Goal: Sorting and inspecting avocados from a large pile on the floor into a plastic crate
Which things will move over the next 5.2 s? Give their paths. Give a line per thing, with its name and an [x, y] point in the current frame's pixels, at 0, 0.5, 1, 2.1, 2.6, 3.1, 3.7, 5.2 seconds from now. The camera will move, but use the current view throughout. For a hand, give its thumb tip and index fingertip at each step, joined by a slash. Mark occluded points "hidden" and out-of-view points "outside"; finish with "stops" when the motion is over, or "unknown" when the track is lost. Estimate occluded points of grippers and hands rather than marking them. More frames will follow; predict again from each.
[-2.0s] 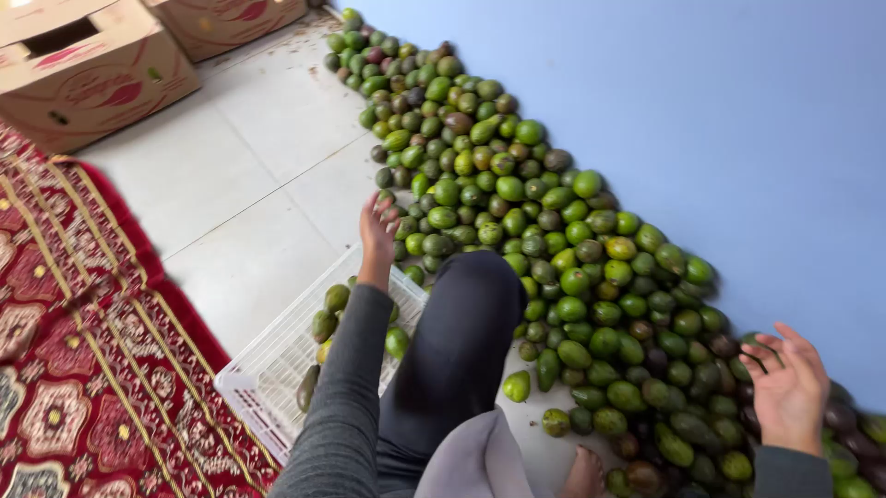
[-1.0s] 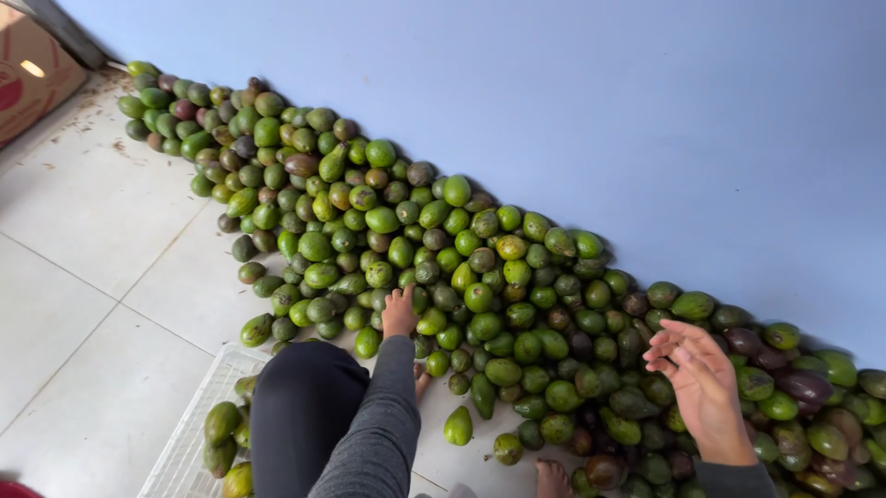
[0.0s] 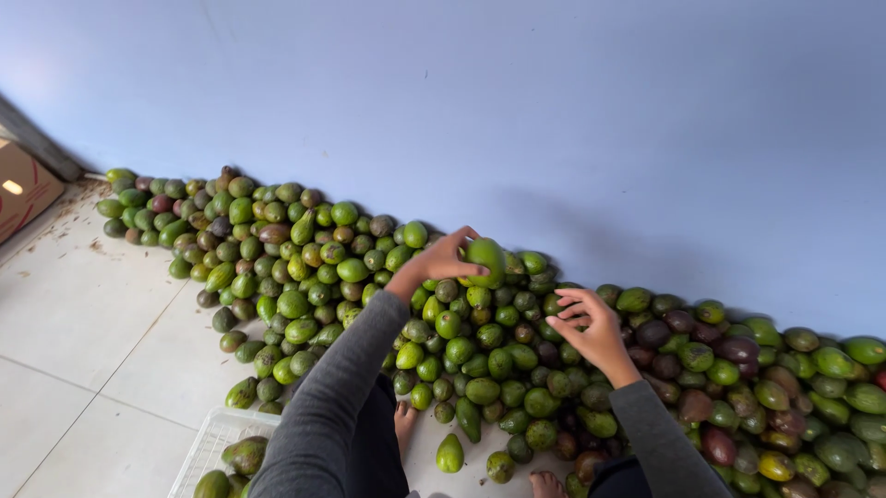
round green avocado: [482, 263] [558, 296] [563, 298] [572, 298] [573, 300] [569, 294] stops
left hand: [490, 274]/[481, 246] [549, 313]/[560, 261] [558, 324]/[565, 268] [564, 334]/[574, 274] [561, 331]/[570, 272] [554, 310]/[558, 268] [557, 327]/[563, 271] [558, 321]/[568, 269]
right hand: [549, 320]/[558, 292] [548, 333]/[583, 282] [557, 336]/[584, 286] [578, 322]/[596, 282] [578, 327]/[595, 285] [564, 330]/[591, 284] [563, 333]/[587, 288] [571, 323]/[596, 288]

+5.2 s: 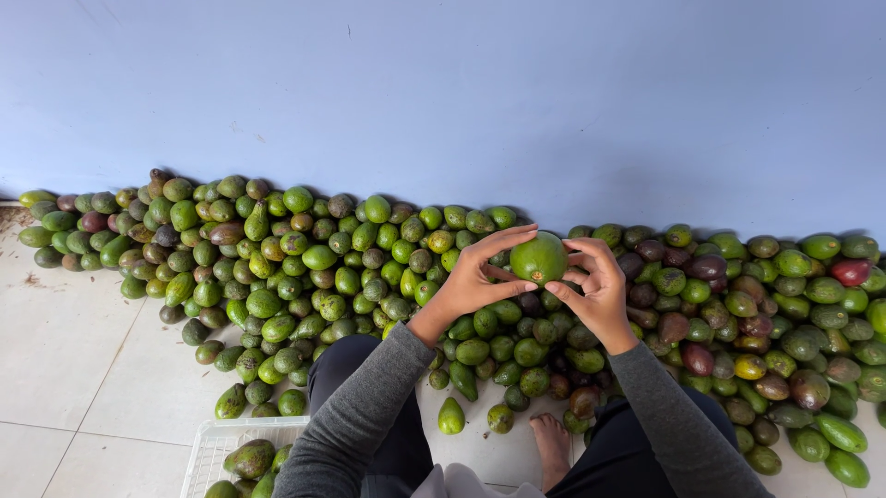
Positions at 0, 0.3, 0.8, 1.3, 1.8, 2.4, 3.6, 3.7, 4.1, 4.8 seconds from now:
round green avocado: [539, 259] [540, 263] [539, 258] [541, 267] [543, 258] [540, 268] [540, 266] [539, 267] [542, 267] [794, 404]
left hand: [535, 286]/[537, 229] [536, 280]/[538, 226] [536, 297]/[537, 222] [538, 295]/[542, 232] [533, 280]/[531, 225] [534, 277]/[537, 234] [540, 292]/[542, 233] [541, 287]/[544, 237] [529, 262]/[533, 233] [524, 262]/[535, 249]
right hand: [549, 282]/[568, 242] [542, 289]/[561, 246] [546, 290]/[565, 240] [545, 289]/[556, 246] [540, 290]/[560, 241] [542, 295]/[562, 245] [543, 295]/[559, 248] [546, 288]/[557, 246] [539, 297]/[556, 243] [869, 427]/[836, 377]

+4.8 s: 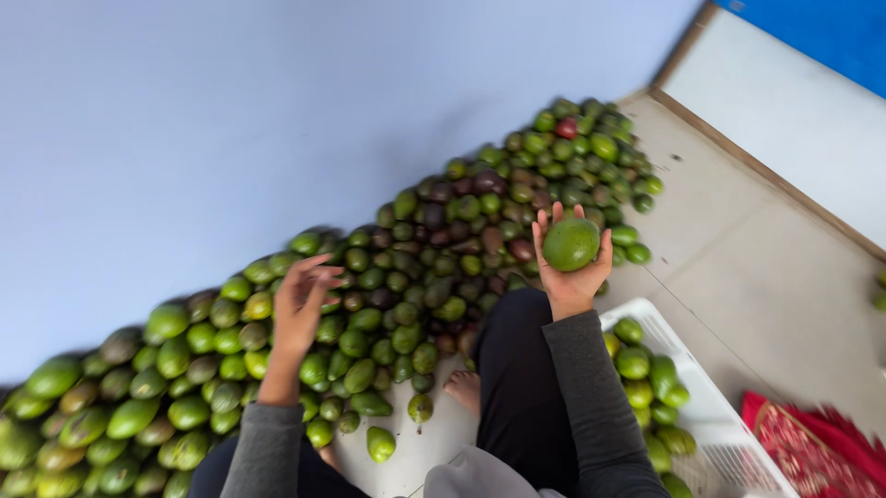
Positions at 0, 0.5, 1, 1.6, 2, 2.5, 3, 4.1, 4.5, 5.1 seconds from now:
round green avocado: [570, 243] [647, 409] [653, 428] hidden hidden hidden hidden hidden hidden hidden
spotted pear-shaped green avocado: [283, 310] [283, 310] [283, 310] [283, 310] [283, 310] [283, 310] [296, 282] [322, 286] [330, 289] [335, 285]
left hand: [326, 275]/[329, 258] [337, 268]/[343, 255] [335, 280]/[340, 266] [263, 313]/[261, 293] [233, 311]/[230, 293] [217, 296]/[217, 278] [239, 291]/[231, 278] [342, 317]/[299, 260] [342, 314]/[305, 266] [336, 301]/[312, 263]
right hand: [607, 229]/[576, 209] [678, 416]/[674, 405] [673, 455]/[672, 447] [537, 283]/[537, 273] [375, 290]/[366, 278] [307, 314]/[284, 298] [304, 300]/[288, 266] [346, 308]/[328, 262] [358, 288]/[337, 253] [358, 282]/[341, 249]

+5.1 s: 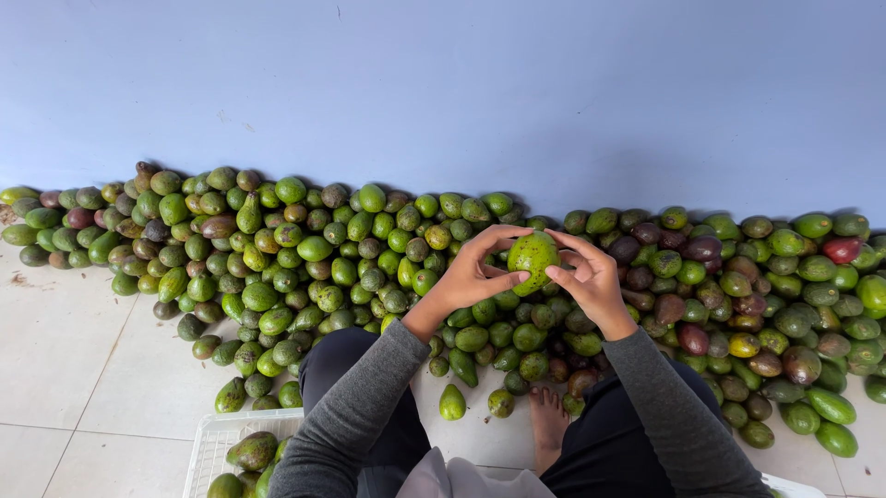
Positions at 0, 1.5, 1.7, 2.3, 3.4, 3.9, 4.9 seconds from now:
left hand: [527, 274]/[529, 231] [521, 255]/[524, 223] [515, 281]/[531, 220] [532, 278]/[529, 229] [506, 234]/[520, 216] [535, 276]/[534, 212] [529, 271]/[541, 218]
right hand: [547, 269]/[551, 233] [533, 280]/[548, 230] [541, 285]/[563, 224] [535, 285]/[546, 227] [530, 283]/[535, 233] [549, 274]/[563, 223] [550, 274]/[562, 223]

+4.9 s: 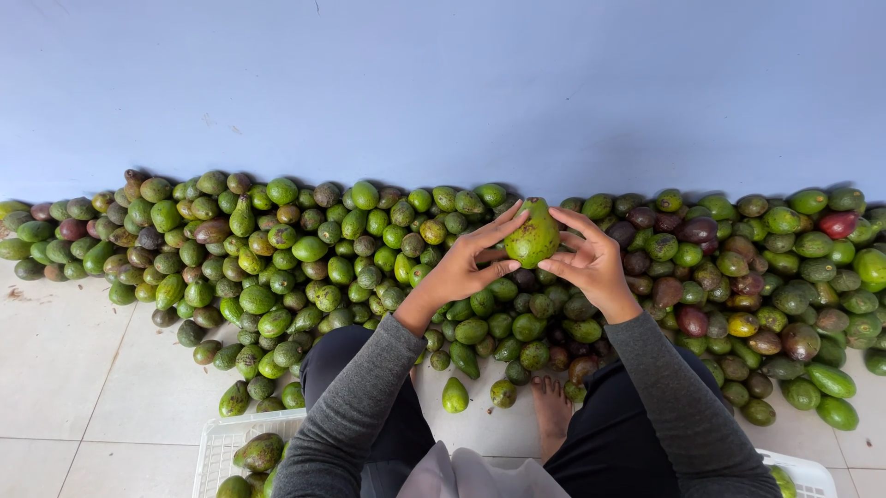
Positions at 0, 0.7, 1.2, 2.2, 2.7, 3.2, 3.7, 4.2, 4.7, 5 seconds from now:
left hand: [520, 262]/[530, 208] [518, 250]/[514, 206] [510, 241]/[513, 217] [499, 232]/[511, 200] [526, 255]/[527, 209] [516, 253]/[523, 216] [517, 254]/[524, 210] [521, 258]/[516, 220] [522, 269]/[523, 219] [518, 253]/[521, 219]
right hand: [542, 264]/[552, 212] [530, 265]/[541, 223] [532, 276]/[529, 232] [525, 269]/[534, 216] [545, 253]/[544, 220] [548, 251]/[546, 221] [544, 269]/[552, 220] [553, 266]/[558, 222] [552, 263]/[561, 224] [537, 280]/[556, 230]

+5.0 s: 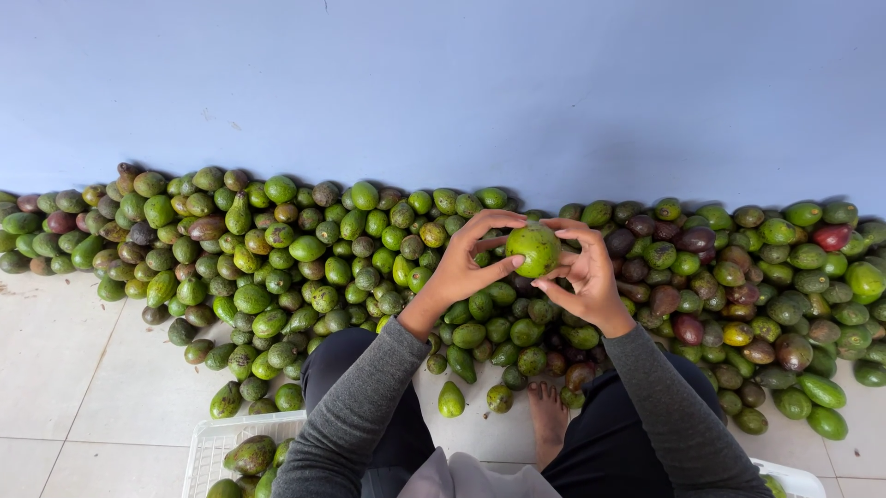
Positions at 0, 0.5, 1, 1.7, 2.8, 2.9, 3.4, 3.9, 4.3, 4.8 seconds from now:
spotted pear-shaped green avocado: [532, 249] [528, 252] [528, 251] [526, 248] [557, 240] [587, 243] [775, 404] outside outside hidden
left hand: [523, 255]/[526, 221] [526, 262]/[520, 225] [515, 249]/[519, 216] [523, 263]/[520, 215] [538, 268]/[536, 216] [530, 259]/[530, 214] [513, 266]/[522, 227] [507, 266]/[516, 236] [497, 264]/[507, 235] [452, 224]/[456, 195]
right hand: [540, 282]/[561, 233] [542, 269]/[556, 228] [527, 290]/[536, 231] [531, 277]/[541, 228] [577, 241]/[570, 213] [625, 237]/[592, 215] [842, 430]/[795, 374] outside outside [730, 364]/[719, 355]

